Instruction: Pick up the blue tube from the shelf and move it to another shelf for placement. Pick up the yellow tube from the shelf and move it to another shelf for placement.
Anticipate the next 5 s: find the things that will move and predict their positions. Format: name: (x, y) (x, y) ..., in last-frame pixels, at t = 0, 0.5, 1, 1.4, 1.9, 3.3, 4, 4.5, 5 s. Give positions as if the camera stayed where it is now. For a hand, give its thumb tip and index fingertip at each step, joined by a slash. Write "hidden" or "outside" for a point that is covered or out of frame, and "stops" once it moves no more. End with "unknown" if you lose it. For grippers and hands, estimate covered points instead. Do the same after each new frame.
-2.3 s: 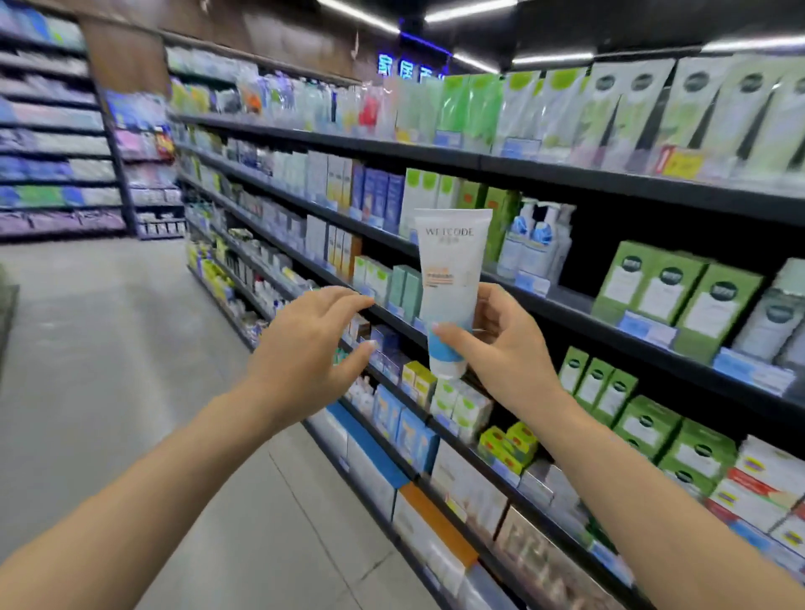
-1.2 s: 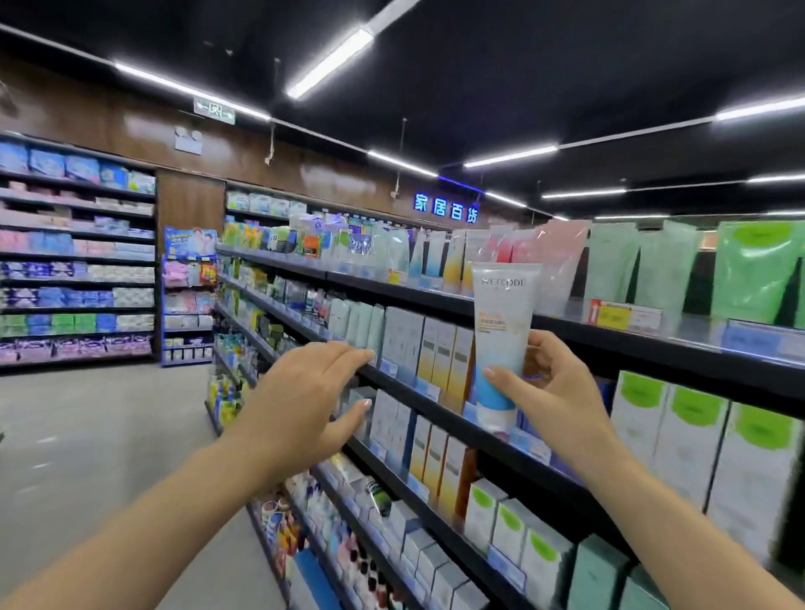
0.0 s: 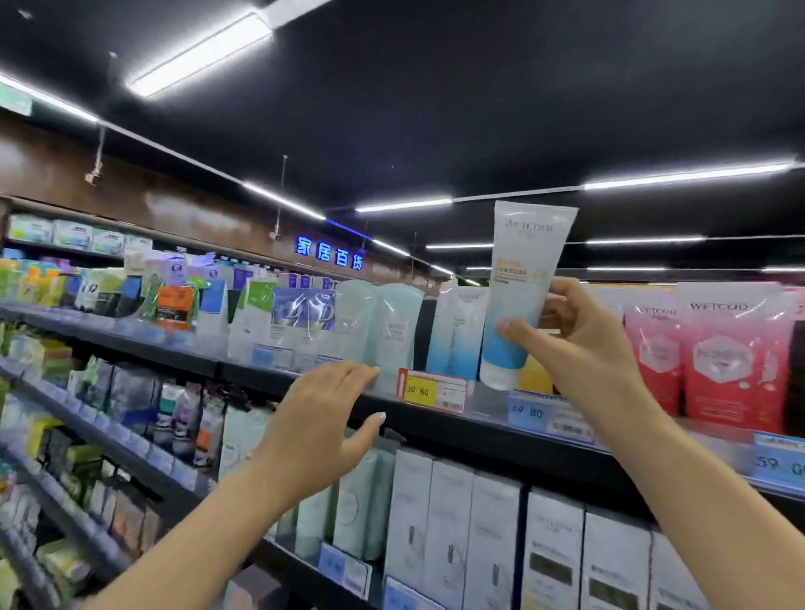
white and blue Wetcode tube: (522, 293) (465, 319) stops
left hand: (381, 413)/(374, 377) (373, 393)/(375, 367) (370, 393)/(375, 367) (369, 491)/(382, 444) outside outside outside outside outside
right hand: (499, 321)/(520, 284) (436, 342)/(461, 316) (437, 349)/(461, 329) (458, 448)/(471, 413) outside outside outside outside outside

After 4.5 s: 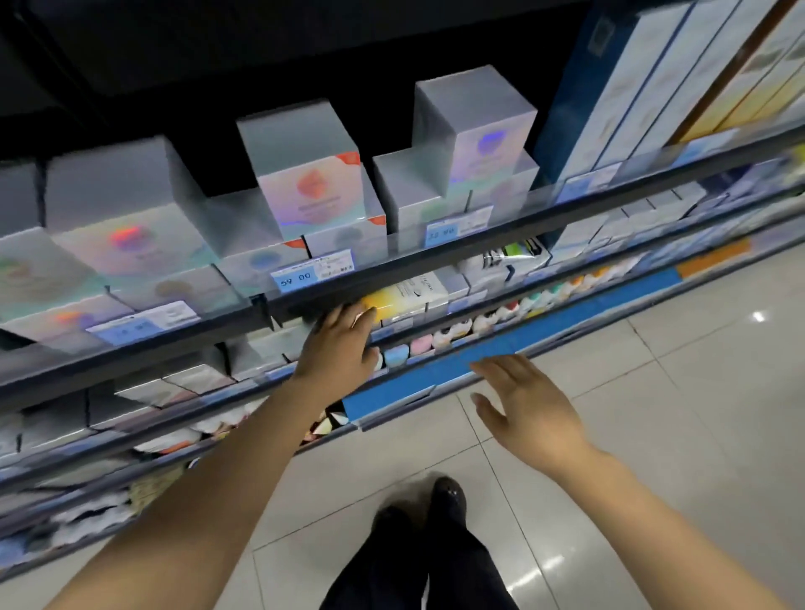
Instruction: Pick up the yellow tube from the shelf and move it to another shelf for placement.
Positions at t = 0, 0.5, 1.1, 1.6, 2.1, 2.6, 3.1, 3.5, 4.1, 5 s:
white and yellow Wetcode tube: (400, 298) (413, 314) (771, 295) outside hidden hidden hidden hidden hidden hidden
left hand: (377, 342)/(374, 302) (375, 354)/(380, 314) (682, 361)/(661, 279) outside unknown
right hand: (477, 393)/(476, 373) (493, 415)/(492, 389) (764, 340)/(724, 339) outside unknown

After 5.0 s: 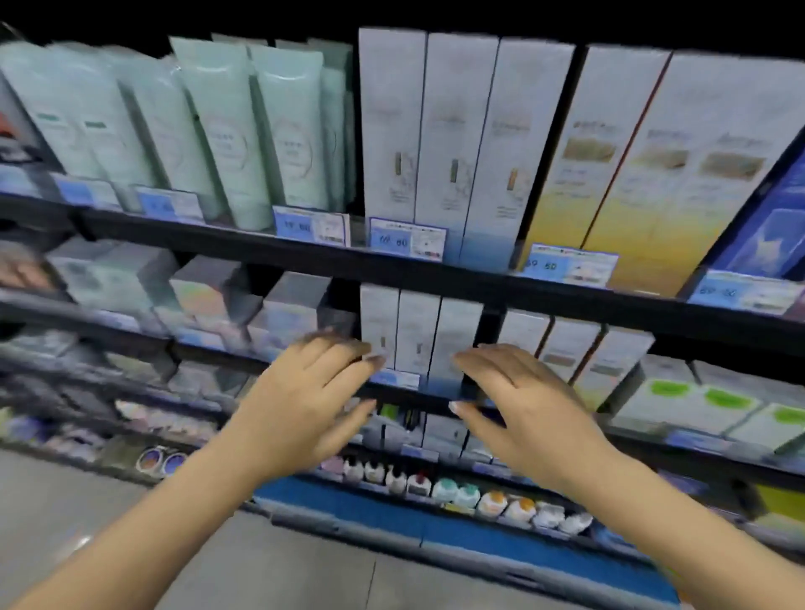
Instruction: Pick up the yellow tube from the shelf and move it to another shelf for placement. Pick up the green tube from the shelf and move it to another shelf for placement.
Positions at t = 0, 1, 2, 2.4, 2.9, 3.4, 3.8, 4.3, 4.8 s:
silver and green Lang tube: (392, 414) (392, 414) (382, 425) (323, 473) (101, 347) outside outside outside outside
left hand: (371, 396)/(375, 359) (207, 481)/(223, 450) (344, 444)/(346, 412) (259, 496)/(278, 446) (25, 472)/(4, 357) outside outside outside outside
right hand: (457, 399)/(457, 361) (318, 482)/(329, 450) (393, 515)/(403, 491) (301, 527)/(333, 519) outside unknown

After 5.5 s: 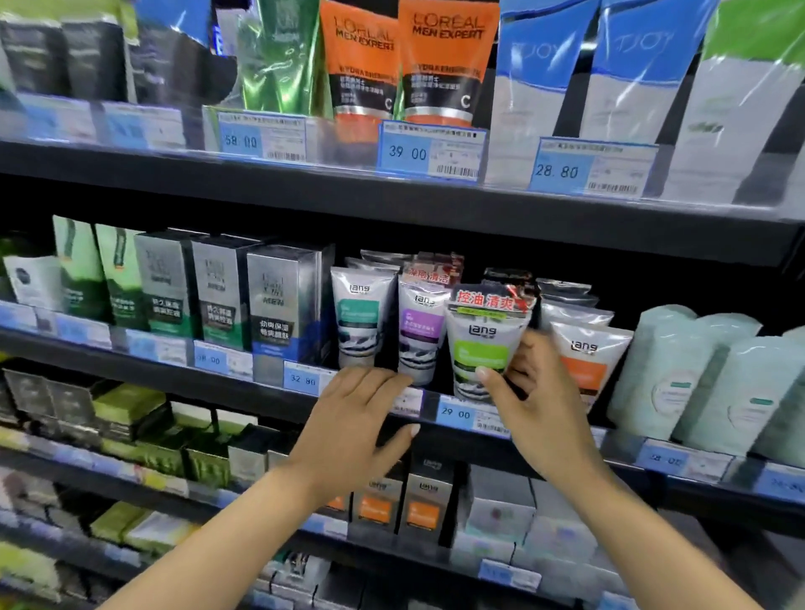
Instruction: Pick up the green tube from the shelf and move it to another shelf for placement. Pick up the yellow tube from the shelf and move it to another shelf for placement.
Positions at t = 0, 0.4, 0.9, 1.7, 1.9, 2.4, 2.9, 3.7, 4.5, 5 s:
silver and green Lang tube: (483, 342) (487, 347) (487, 343) (498, 349) stops
left hand: (413, 422)/(407, 380) (408, 431)/(409, 380) (408, 436)/(409, 381) (413, 437)/(408, 383) (414, 435)/(409, 383) (407, 434)/(406, 378) (314, 567)/(314, 519) outside outside/(64, 584) outside/(82, 583)
right hand: (476, 372)/(491, 333) (474, 377)/(494, 329) (457, 348)/(503, 300) (471, 364)/(505, 309) (472, 365)/(503, 308) (470, 390)/(494, 329) (395, 552)/(387, 500) outside (192, 573)/(206, 526) (188, 568)/(203, 540)

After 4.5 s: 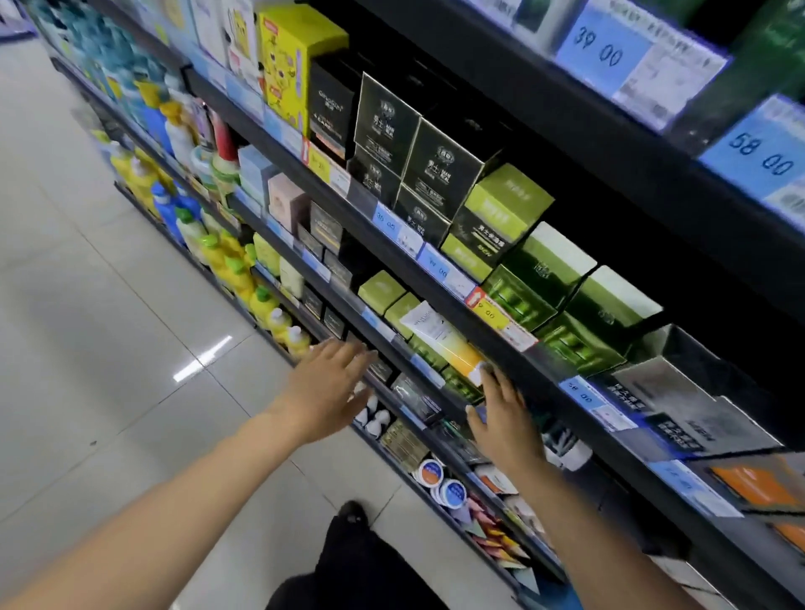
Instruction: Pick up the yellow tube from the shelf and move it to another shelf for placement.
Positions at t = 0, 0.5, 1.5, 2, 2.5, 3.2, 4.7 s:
white and yellow Wetcode tube: (448, 343) (444, 346) (564, 454) hidden hidden hidden hidden
left hand: (365, 396)/(370, 358) (369, 388)/(372, 355) (556, 450)/(572, 426) unknown
right hand: (469, 403)/(484, 362) (461, 393)/(474, 371) (525, 596)/(600, 546) unknown

